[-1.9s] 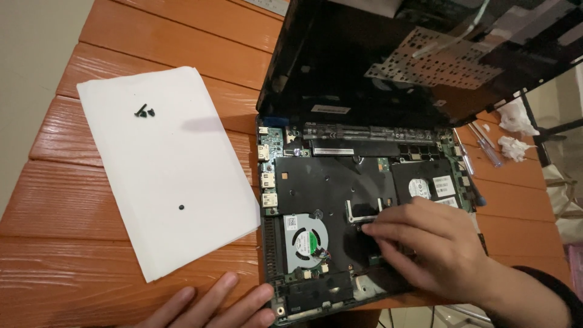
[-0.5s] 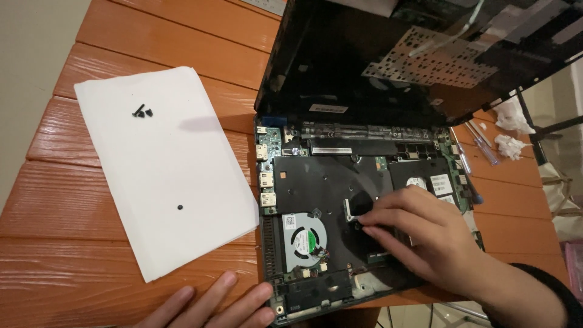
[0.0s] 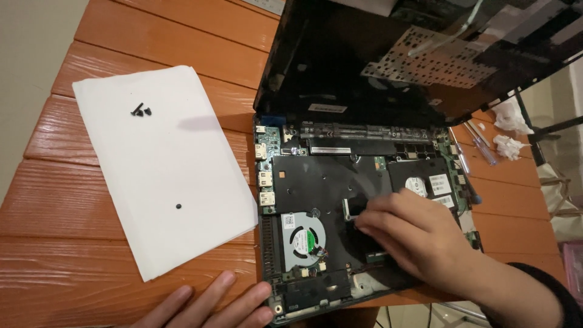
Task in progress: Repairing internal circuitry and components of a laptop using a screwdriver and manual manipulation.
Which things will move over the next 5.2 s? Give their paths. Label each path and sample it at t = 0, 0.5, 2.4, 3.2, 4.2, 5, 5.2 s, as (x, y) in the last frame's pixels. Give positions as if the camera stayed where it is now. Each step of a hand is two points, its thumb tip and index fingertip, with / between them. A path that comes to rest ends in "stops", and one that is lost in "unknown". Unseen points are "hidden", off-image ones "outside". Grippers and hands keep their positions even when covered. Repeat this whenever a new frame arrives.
black screwdriver with yellow cap: hidden hidden (464, 207) (447, 216) (420, 209) (416, 217) (422, 225)
left hand: outside/(273, 308) outside/(272, 305) outside/(271, 306) (328, 321)/(355, 257) (331, 297)/(353, 253) stops
right hand: (365, 228)/(362, 218) (367, 226)/(363, 221) (471, 217)/(459, 192) (426, 227)/(416, 207) (408, 215)/(415, 203) (396, 225)/(386, 221) (399, 231)/(385, 226)

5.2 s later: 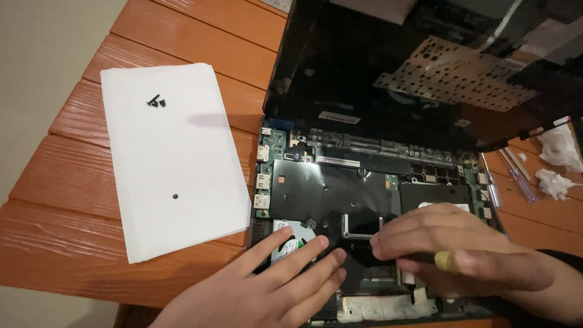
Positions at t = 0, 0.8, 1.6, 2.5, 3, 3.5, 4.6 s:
black screwdriver with yellow cap: (423, 258) (422, 254) (417, 261) (411, 259) (413, 258) (416, 260) (402, 277)
right hand: (396, 260)/(382, 252) (396, 257)/(387, 248) (421, 274)/(428, 254) (453, 288)/(440, 260) (451, 268)/(444, 252) (452, 276)/(439, 258) (437, 290)/(420, 282)

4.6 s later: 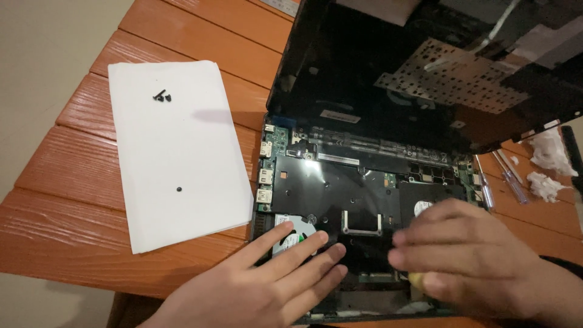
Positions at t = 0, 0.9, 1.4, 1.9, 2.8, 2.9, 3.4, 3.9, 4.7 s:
black screwdriver with yellow cap: (401, 270) (404, 271) (408, 265) (415, 260) (412, 270) (408, 264) (412, 261) (410, 252) (406, 265)
right hand: (434, 282)/(419, 273) (434, 289)/(414, 262) (422, 282)/(431, 264) (425, 296)/(438, 264) (438, 303)/(443, 294) (445, 305)/(439, 295) (435, 287)/(424, 269) (422, 288)/(418, 270) (447, 295)/(409, 275)

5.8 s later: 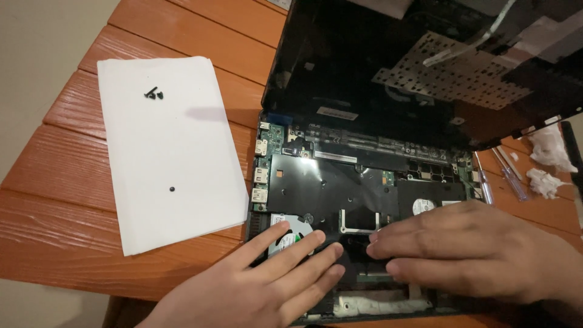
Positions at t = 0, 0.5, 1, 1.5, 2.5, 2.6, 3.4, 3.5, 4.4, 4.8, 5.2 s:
black screwdriver with yellow cap: (392, 258) (400, 253) (408, 249) (402, 256) (398, 261) (397, 260) (402, 245) (406, 252) (416, 256) (415, 256) (411, 255)
left hand: (311, 318)/(338, 270) (312, 321)/(340, 270) (311, 320)/(340, 270) (310, 316)/(340, 270) (330, 315)/(349, 259) (348, 283)/(359, 239) (360, 251)/(361, 241) (362, 249)/(360, 243) (356, 238)/(369, 215) stops
right hand: (424, 285)/(385, 266) (413, 271)/(385, 258) (380, 257)/(382, 238) (399, 262)/(371, 251) (423, 271)/(397, 254) (420, 274)/(390, 255) (423, 245)/(385, 237) (427, 251)/(383, 241) (416, 264)/(407, 247) (404, 269)/(409, 245) (390, 269)/(398, 236)

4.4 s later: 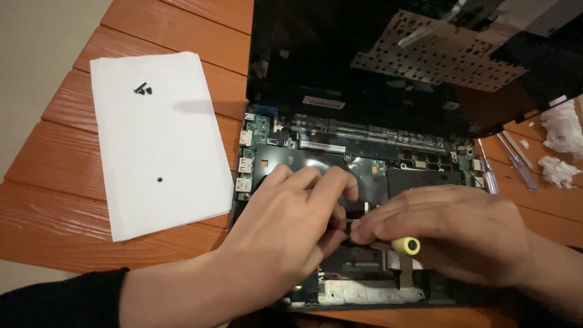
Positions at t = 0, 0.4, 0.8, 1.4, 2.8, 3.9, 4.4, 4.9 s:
black screwdriver with yellow cap: (388, 241) (386, 241) (386, 242) (393, 239) (423, 205) (484, 227) (454, 244) (466, 238)
left hand: (337, 226)/(348, 202) (339, 225)/(350, 203) (338, 223)/(352, 204) (325, 253)/(330, 225) (110, 214)/(136, 212) (316, 278)/(323, 274) (321, 272)/(324, 269) (340, 269)/(341, 267)
right hand: (388, 249)/(378, 232) (377, 255)/(379, 230) (367, 255)/(372, 222) (368, 247)/(373, 228) (422, 207)/(419, 187) (478, 231)/(494, 217) (440, 253)/(449, 237) (449, 244)/(463, 231)

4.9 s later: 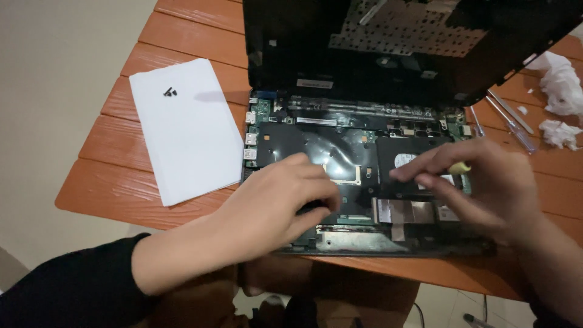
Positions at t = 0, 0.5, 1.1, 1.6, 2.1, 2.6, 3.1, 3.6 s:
black screwdriver with yellow cap: (432, 176) (464, 158) (472, 159) (470, 160) (473, 159) (451, 186) (390, 197) (394, 197)
left hand: (330, 212)/(330, 211) (367, 187)/(368, 192) (363, 180)/(367, 195) (368, 189)/(373, 194) (338, 264)/(341, 211) (290, 258)/(320, 211) stops
right hand: (419, 184)/(429, 170) (457, 155)/(475, 148) (454, 161)/(474, 152) (453, 163)/(472, 152) (457, 163)/(474, 152) (437, 185)/(426, 177) (386, 195)/(376, 178) (392, 190)/(378, 181)

